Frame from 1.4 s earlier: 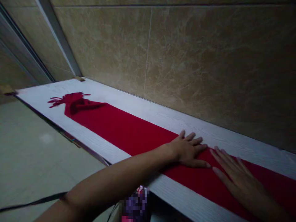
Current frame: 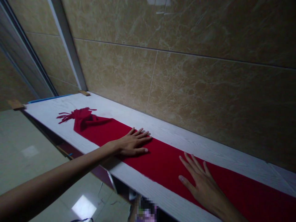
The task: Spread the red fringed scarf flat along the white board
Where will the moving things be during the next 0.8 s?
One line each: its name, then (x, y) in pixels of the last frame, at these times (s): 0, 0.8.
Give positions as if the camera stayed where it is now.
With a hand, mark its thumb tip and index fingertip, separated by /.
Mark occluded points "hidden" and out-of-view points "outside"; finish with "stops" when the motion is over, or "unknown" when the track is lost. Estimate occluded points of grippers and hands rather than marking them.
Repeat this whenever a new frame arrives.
right hand: (178, 175)/(180, 157) (155, 162)/(162, 143)

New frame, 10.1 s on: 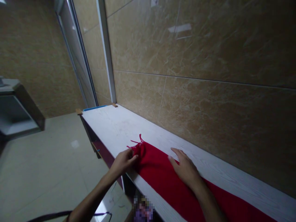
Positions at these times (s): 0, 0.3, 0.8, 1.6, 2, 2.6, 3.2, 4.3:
red fringed scarf: (177, 187) (169, 184) (181, 182) stops
left hand: (137, 156)/(133, 159) (130, 153)/(134, 152) (112, 129)/(108, 125) (146, 150)/(152, 145) (123, 143)/(126, 144) (114, 138)/(114, 136) (127, 159)/(128, 160) (125, 161)/(127, 163)
right hand: (171, 158)/(170, 151) (155, 147)/(157, 144) (167, 180)/(170, 166) (180, 186)/(181, 172) (171, 197)/(166, 194) (169, 195)/(166, 190) (167, 200)/(166, 191) (174, 209)/(167, 186)

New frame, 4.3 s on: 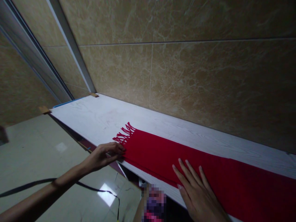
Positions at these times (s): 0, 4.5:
red fringed scarf: (192, 166) (176, 149)
left hand: (120, 156)/(123, 156) (139, 121)/(137, 126)

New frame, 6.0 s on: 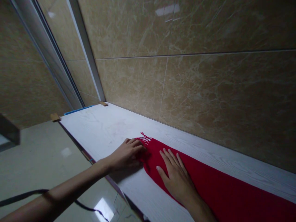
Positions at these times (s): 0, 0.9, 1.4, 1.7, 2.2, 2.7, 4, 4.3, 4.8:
red fringed scarf: (203, 186) (201, 181) (197, 176) (198, 178) (199, 180) (201, 182) (223, 199) (223, 199) (215, 194)
left hand: (141, 163)/(147, 153) (129, 158)/(131, 161) (136, 163)/(142, 156) (129, 151)/(131, 154) (135, 165)/(142, 163) (133, 148)/(140, 149) (172, 156)/(175, 146) (166, 167)/(169, 150) (144, 163)/(145, 166)
right hand: (157, 166)/(159, 151) (163, 158)/(162, 148) (163, 152)/(163, 143) (164, 171)/(164, 157) (165, 172)/(165, 157) (165, 172)/(165, 158) (201, 174)/(199, 160) (202, 187)/(202, 167) (201, 194)/(195, 173)

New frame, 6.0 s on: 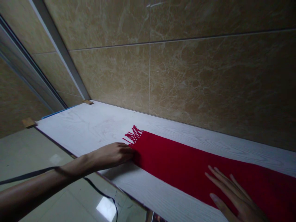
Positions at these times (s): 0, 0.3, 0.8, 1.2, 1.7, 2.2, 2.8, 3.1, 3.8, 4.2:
red fringed scarf: (199, 173) (199, 173) (200, 171) (197, 169) (197, 170) (198, 172) (195, 170) (196, 170) (204, 176) (204, 176)
left hand: (132, 157)/(138, 161) (133, 156)/(133, 159) (133, 154)/(139, 156) (131, 154)/(136, 157) (130, 152)/(132, 153) (128, 159)/(133, 162) (126, 164)/(134, 166) (127, 164)/(132, 166) (159, 140)/(164, 134) (159, 161)/(165, 143)
right hand: (211, 195)/(204, 173) (214, 195)/(207, 173) (195, 189)/(188, 172) (179, 183)/(173, 172) (176, 180)/(171, 168) (196, 189)/(187, 182) (203, 195)/(188, 185) (204, 194)/(188, 185) (190, 150)/(186, 142) (187, 163)/(183, 146)

